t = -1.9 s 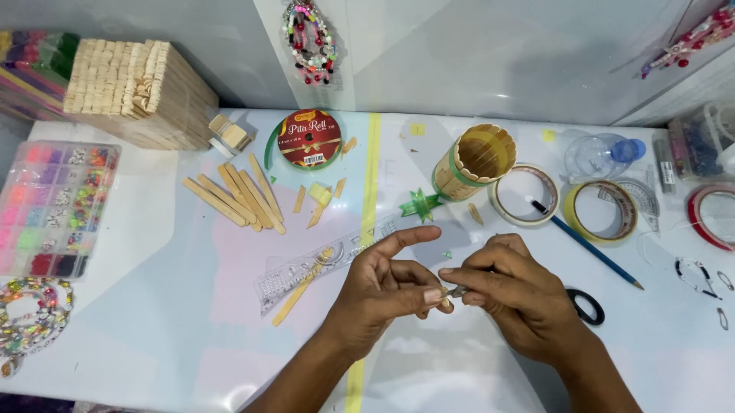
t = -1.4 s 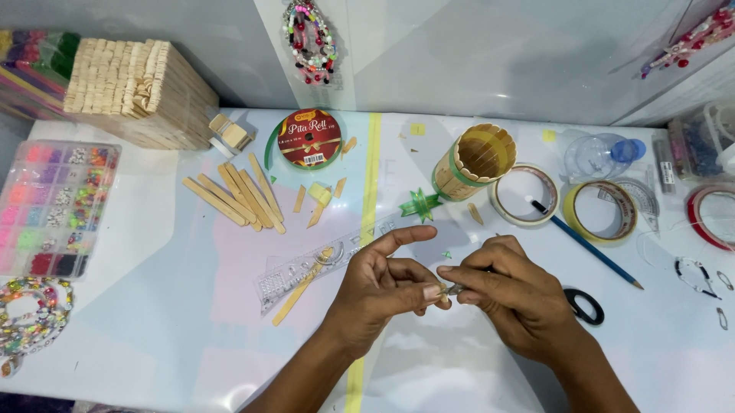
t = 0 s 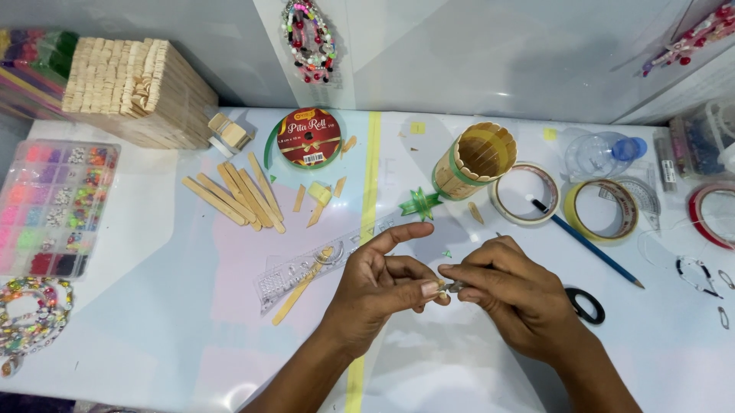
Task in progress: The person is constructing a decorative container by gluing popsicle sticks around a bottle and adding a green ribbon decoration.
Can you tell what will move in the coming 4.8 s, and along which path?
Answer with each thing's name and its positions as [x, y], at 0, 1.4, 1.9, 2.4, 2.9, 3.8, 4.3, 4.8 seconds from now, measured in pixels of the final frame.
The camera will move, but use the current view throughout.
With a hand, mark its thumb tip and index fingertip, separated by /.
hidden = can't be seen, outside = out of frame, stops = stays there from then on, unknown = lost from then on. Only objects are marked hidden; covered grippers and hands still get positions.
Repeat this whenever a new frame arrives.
small wooden stick piece: [442, 291] [444, 271] [437, 265] [444, 268] [445, 269] [448, 275] [437, 265] [443, 269]
yellow utility knife: [459, 287] [489, 287] [497, 280] [489, 286] [488, 289] [492, 288] stops
left hand: [438, 288]/[431, 230] [441, 275]/[419, 234] [433, 267]/[411, 228] [440, 274]/[420, 238] [439, 275]/[421, 248] [439, 279]/[427, 247] [435, 269]/[409, 225] [440, 274]/[415, 228]
right hand: [465, 293]/[445, 263] [452, 276]/[452, 276] [460, 273]/[452, 267] [449, 273]/[449, 264] [448, 271]/[450, 262] [464, 274]/[461, 273] [450, 273]/[449, 265] [451, 272]/[449, 273]

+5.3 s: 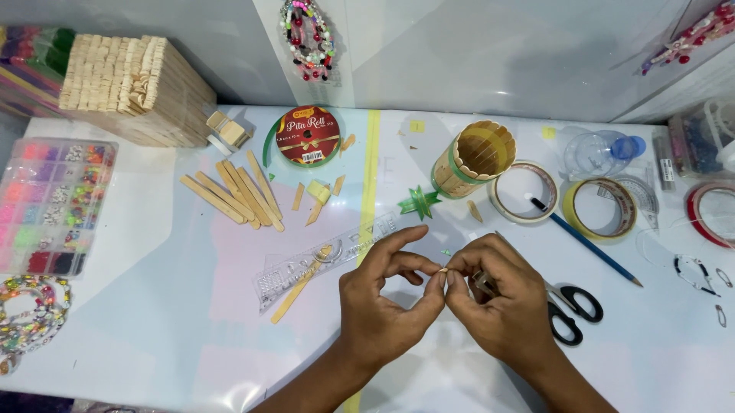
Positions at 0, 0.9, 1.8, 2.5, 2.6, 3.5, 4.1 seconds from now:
yellow utility knife: [482, 283] [511, 275] [504, 274] [503, 283] [501, 284] [497, 286] [495, 282]
left hand: [442, 278]/[423, 231] [437, 269]/[415, 218] [438, 270]/[415, 220] [433, 266]/[414, 221] [432, 265]/[414, 221] [433, 263]/[414, 221] [434, 262]/[417, 226]
right hand: [450, 274]/[455, 277] [481, 262]/[481, 270] [454, 267]/[464, 276] [442, 280]/[441, 261] [440, 280]/[440, 261] [439, 278]/[439, 252] [441, 273]/[441, 262]

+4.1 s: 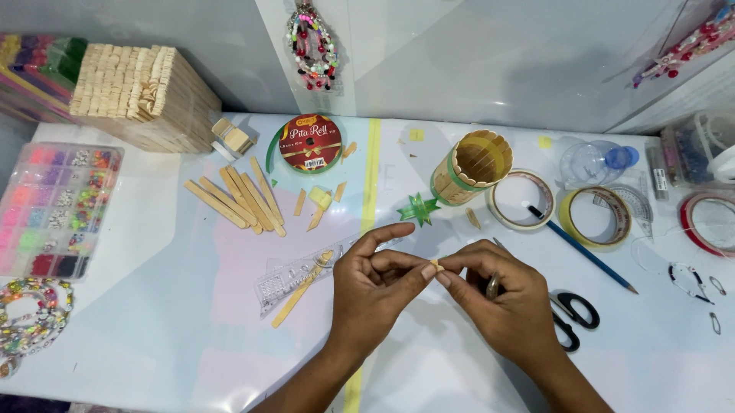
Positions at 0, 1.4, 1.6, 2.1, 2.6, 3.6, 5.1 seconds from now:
small wooden stick piece: [436, 266] [442, 270] [437, 269] [436, 277] [412, 255] [423, 265] [418, 261]
yellow utility knife: [493, 287] [495, 302] [493, 295] [473, 283] [466, 307] stops
black-handled scissors: [556, 302] [556, 302] [556, 302] [556, 302] [556, 302] [483, 318] [427, 310]
left hand: [433, 266]/[417, 231] [440, 276]/[442, 260] [435, 271]/[436, 260] [434, 277]/[435, 259] [407, 256]/[404, 234] [419, 265]/[413, 237] [414, 260]/[402, 232]
right hand: [440, 277]/[440, 267] [478, 259]/[450, 256] [486, 260]/[442, 253] [457, 274]/[449, 272] [473, 294]/[464, 278] [490, 359]/[471, 318] [424, 345]/[419, 298]

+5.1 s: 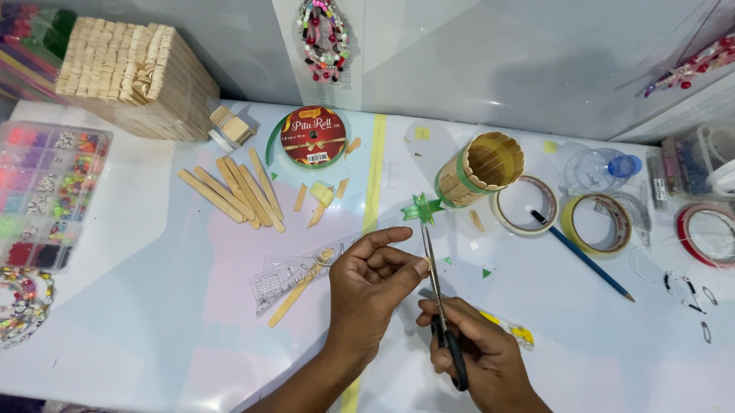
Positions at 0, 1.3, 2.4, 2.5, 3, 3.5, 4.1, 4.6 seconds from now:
small wooden stick piece: [428, 264] [428, 266] [428, 276] [427, 276] [426, 277] [426, 282] [432, 288] [433, 279]
black-handled scissors: [442, 318] [446, 316] [450, 321] [449, 321] [448, 322] [452, 324] [459, 324] [464, 323]
left hand: [425, 263]/[412, 233] [423, 265]/[412, 230] [427, 273]/[418, 232] [427, 274]/[418, 231] [426, 274]/[418, 231] [419, 283]/[422, 233] [424, 290]/[429, 236] [431, 279]/[425, 229]
right hand: [429, 350]/[425, 301] [440, 349]/[429, 298] [440, 356]/[430, 307] [440, 356]/[429, 308] [440, 354]/[428, 308] [449, 363]/[436, 311] [457, 368]/[441, 315] [463, 365]/[442, 317]

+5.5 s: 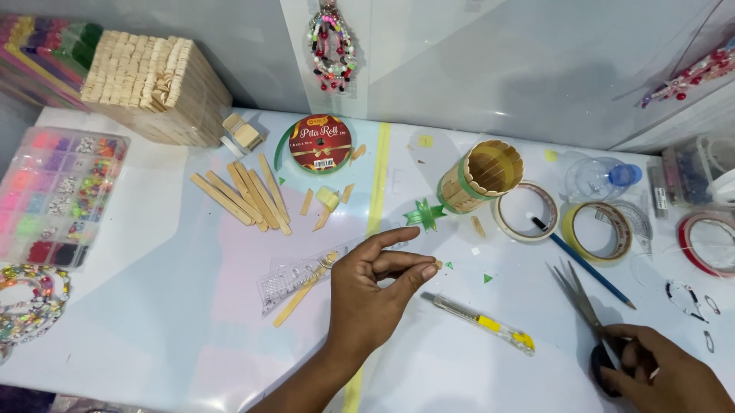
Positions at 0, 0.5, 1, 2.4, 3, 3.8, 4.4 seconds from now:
small wooden stick piece: [438, 265] [447, 276] [455, 279] [450, 280] [449, 278] [448, 274] [454, 279]
left hand: [434, 266]/[419, 234] [446, 279]/[434, 244] [438, 271]/[432, 243] [452, 286]/[443, 254] [440, 275]/[435, 255] [442, 276]/[449, 275] [450, 283]/[456, 281]
right hand: [602, 373]/[608, 338] [480, 299]/[474, 290] [466, 272]/[457, 279] [452, 283]/[449, 290] [458, 279]/[455, 279] [453, 290]/[454, 280] [460, 286]/[455, 275]

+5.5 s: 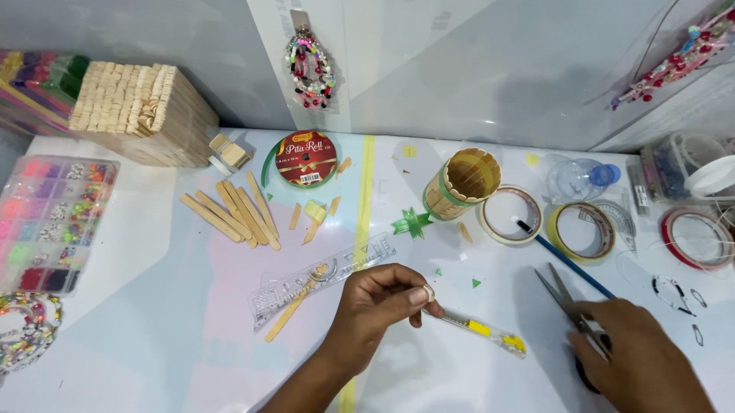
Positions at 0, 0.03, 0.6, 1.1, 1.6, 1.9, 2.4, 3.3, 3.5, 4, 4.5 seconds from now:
small wooden stick piece: [428, 293] [427, 294] [403, 305] [429, 289] [432, 291] [430, 289] [429, 287] [428, 282] [425, 281] [434, 293] [429, 294]
black-handled scissors: [582, 324] [582, 324] [573, 337] [547, 333] [469, 323] [468, 319] [467, 314] [514, 300] [540, 311] [569, 326] [577, 327]
left hand: [426, 293]/[431, 296] [423, 294]/[430, 298] [398, 306]/[403, 312] [425, 290]/[426, 292] [426, 298]/[428, 288] [425, 297]/[428, 292] [427, 293]/[428, 291] [423, 285]/[425, 289] [420, 284]/[423, 287] [432, 294]/[429, 299] [426, 293]/[423, 298]
right hand: [565, 338]/[571, 312] [572, 345]/[579, 316] [575, 372]/[584, 342] [555, 374]/[548, 333] [476, 362]/[475, 311] [479, 356]/[477, 307] [483, 346]/[478, 303] [522, 345]/[522, 290] [561, 359]/[548, 306] [564, 338]/[562, 311] [460, 330]/[456, 313]

